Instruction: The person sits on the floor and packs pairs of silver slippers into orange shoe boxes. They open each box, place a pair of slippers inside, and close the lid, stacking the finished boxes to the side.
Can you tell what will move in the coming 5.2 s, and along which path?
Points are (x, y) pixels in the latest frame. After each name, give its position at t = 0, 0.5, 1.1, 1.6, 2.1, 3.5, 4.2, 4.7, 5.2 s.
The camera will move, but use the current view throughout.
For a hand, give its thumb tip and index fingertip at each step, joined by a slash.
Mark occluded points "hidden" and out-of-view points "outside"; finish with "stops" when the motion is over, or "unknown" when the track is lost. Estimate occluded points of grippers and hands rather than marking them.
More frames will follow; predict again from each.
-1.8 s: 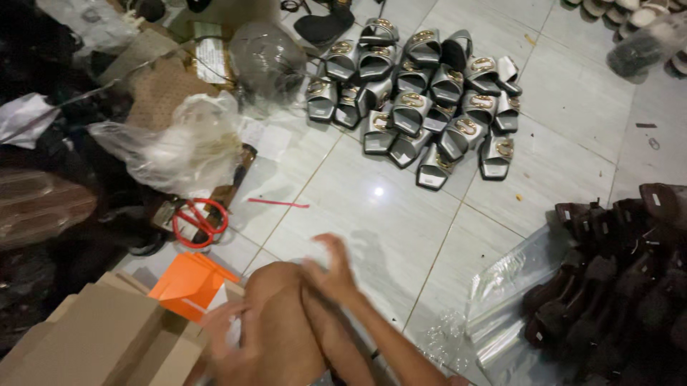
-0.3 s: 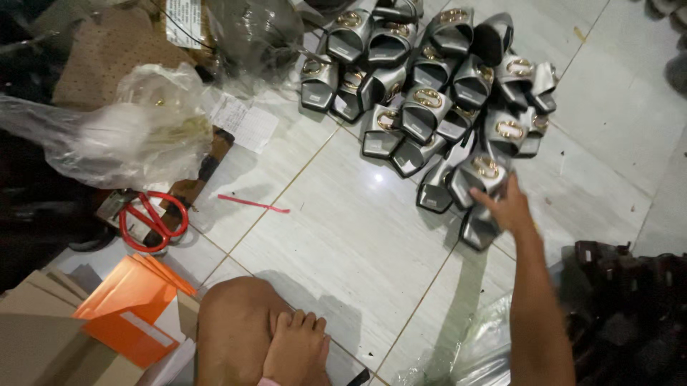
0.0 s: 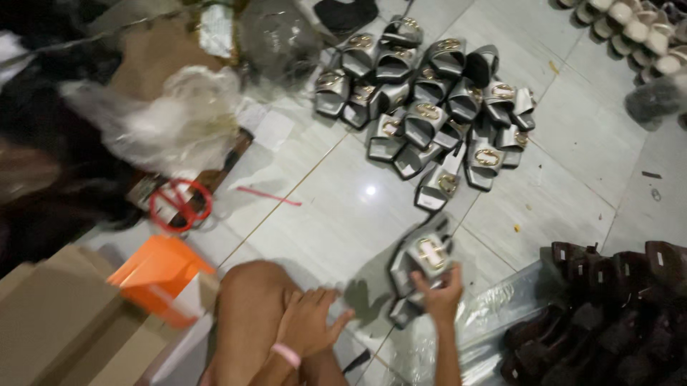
silver slipper with gold buckle: (422, 254) outside outside hidden hidden hidden hidden hidden hidden
silver slipper with gold buckle: (409, 306) (156, 361) outside outside outside outside outside stops
orange shoe box: (113, 327) (113, 327) (113, 327) (113, 327) (113, 327) (113, 327) (100, 345) (114, 341) (113, 340)
left hand: (349, 314)/(338, 295) outside outside outside outside outside/(29, 380) outside outside outside
right hand: (414, 270)/(434, 258) outside/(245, 349) (257, 357)/(261, 324) (165, 376)/(166, 341) (160, 339)/(120, 349) (153, 334)/(142, 317) (157, 325)/(148, 279) (161, 355)/(139, 299) (139, 354)/(126, 296)

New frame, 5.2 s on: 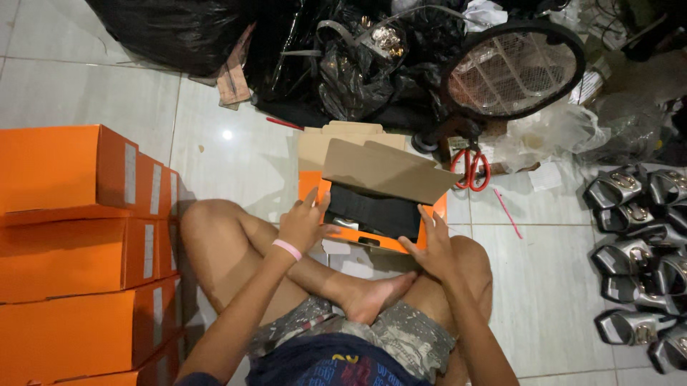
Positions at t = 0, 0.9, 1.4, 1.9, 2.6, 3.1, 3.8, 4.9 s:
orange shoe box: (374, 212) (372, 212) (375, 217) (375, 218) (376, 218) (376, 215) (263, 209) (54, 228)
left hand: (338, 234)/(327, 192) (337, 229)/(312, 188) (341, 243)/(353, 235) (344, 248)/(351, 236) (362, 245)/(358, 237) (359, 246)/(363, 241) (268, 246)/(221, 238) outside
right hand: (399, 238)/(422, 202) (382, 212)/(377, 184) (389, 254)/(379, 225) (384, 263)/(380, 233) (378, 249)/(388, 244) (382, 253)/(379, 237) (283, 264)/(278, 206) (247, 238)/(242, 227)

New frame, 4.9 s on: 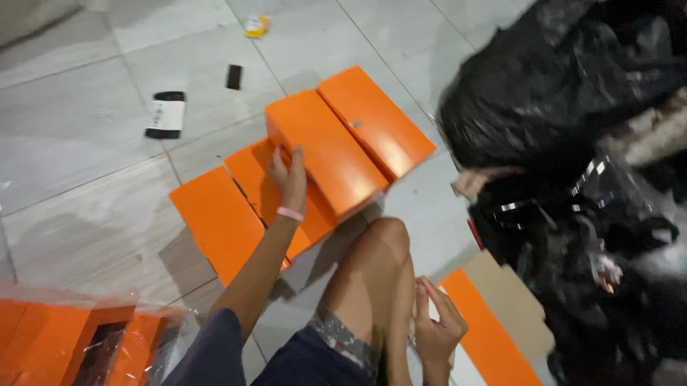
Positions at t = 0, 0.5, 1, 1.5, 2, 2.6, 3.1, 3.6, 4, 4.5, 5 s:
orange shoe box: (325, 155) (307, 161) stops
orange shoe box: (488, 327) (488, 327) (480, 357) (496, 378) (482, 374) (482, 376) (481, 377) (475, 375) (475, 361) (473, 347) (486, 360)
left hand: (298, 145)/(278, 142) (317, 173)/(288, 160) (430, 341)/(449, 355) (464, 346)/(478, 314) (462, 343)/(498, 343) (463, 343)/(475, 351) (476, 362)/(489, 340) (481, 357)/(482, 336) (504, 307)/(501, 303) (507, 337)/(508, 315) outside
right hand: (423, 288)/(427, 279) outside outside outside outside outside outside outside outside outside outside

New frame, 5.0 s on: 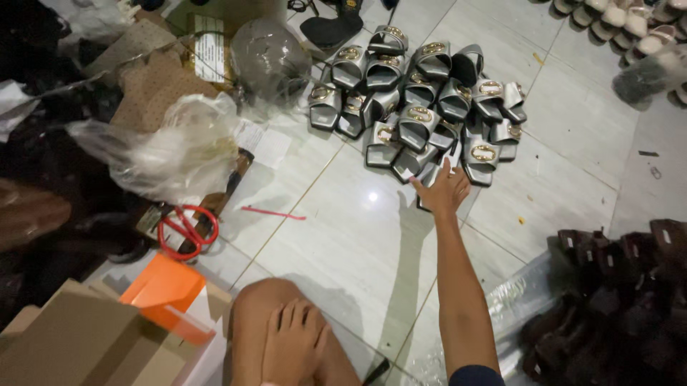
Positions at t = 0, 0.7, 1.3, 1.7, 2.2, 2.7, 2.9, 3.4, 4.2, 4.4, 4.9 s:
silver slipper with gold buckle: (413, 162) (385, 231) (194, 365) outside outside outside outside hidden hidden hidden hidden
silver slipper with gold buckle: (440, 177) (415, 286) (268, 339) outside outside outside outside outside outside outside outside
orange shoe box: (118, 338) (118, 338) (118, 338) (118, 338) (118, 338) (118, 338) (118, 338) (118, 338) (118, 338) (131, 359) (138, 363)
left hand: (327, 327)/(314, 311) (324, 322)/(308, 306) outside/(174, 384) outside outside outside outside outside outside outside outside
right hand: (405, 174)/(450, 148) (385, 254)/(404, 236) outside/(264, 370) outside/(254, 369) outside/(160, 369) outside/(180, 355) (217, 370)/(230, 339) (229, 357)/(217, 348) (157, 357)/(154, 336) (197, 334)/(200, 304) (184, 370)/(159, 320)

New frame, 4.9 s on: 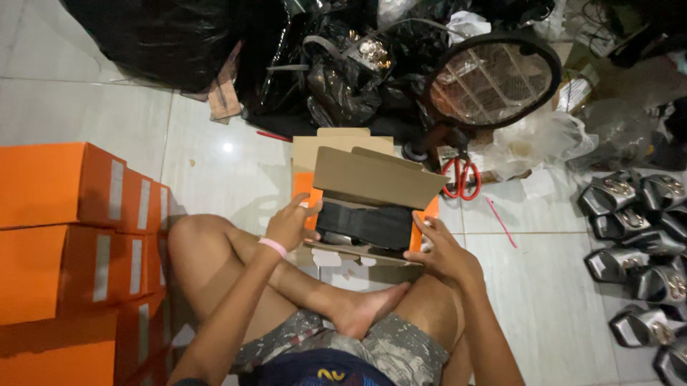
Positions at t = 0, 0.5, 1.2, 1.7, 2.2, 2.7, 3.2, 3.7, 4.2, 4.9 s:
orange shoe box: (367, 220) (366, 220) (367, 214) (366, 226) (366, 225) (366, 224) (366, 224) (363, 222) (285, 243) (41, 374)
left hand: (316, 237)/(321, 203) (329, 238)/(320, 201) (332, 234)/(320, 197) (331, 261)/(343, 247) (331, 255)/(346, 241) (349, 265)/(350, 266) (356, 260)/(349, 249) (349, 258)/(347, 252) (288, 282)/(240, 265) outside
right hand: (409, 258)/(418, 217) (394, 246)/(416, 209) (349, 164)/(349, 128) (387, 264)/(375, 236) (394, 262)/(373, 240) (369, 273)/(370, 264) (369, 258)/(378, 246) (364, 262)/(369, 233) (291, 289)/(287, 225) outside

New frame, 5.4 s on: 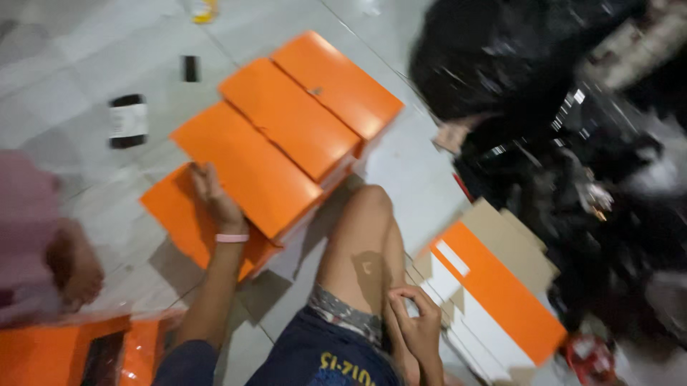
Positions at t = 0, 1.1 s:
orange shoe box: (249, 172) (262, 201)
left hand: (208, 165)/(198, 153) (439, 291)/(464, 306)
right hand: (393, 299)/(394, 295) (419, 353)/(429, 343)

